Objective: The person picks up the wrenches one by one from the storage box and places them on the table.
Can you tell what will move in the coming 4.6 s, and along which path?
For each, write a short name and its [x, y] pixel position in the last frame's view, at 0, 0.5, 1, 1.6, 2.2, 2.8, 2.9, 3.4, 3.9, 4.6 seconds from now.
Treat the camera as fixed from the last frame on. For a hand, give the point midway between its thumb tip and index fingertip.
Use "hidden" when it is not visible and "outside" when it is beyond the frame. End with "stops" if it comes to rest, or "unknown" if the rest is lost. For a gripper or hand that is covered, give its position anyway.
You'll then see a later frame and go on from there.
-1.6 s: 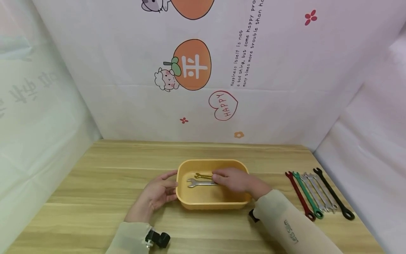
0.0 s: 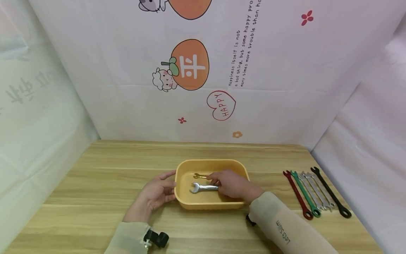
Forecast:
silver open-end wrench: [213, 188] [211, 180] [223, 166] [262, 160] [282, 187] [285, 193] [285, 193] [285, 194] [287, 193] [288, 192]
right hand: [217, 183] [217, 178] [225, 159] [265, 152] [286, 181] [289, 188] [290, 188] [285, 184] [285, 179] [223, 164]

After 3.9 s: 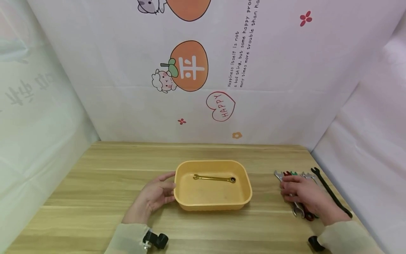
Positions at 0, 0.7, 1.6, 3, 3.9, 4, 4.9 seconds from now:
gold ratchet wrench: [214, 179] [214, 179] [211, 183] [210, 183] [258, 162] [266, 165] [277, 192]
right hand: [285, 180] [223, 164] [215, 177] [217, 181] [262, 158] [270, 161] [281, 189]

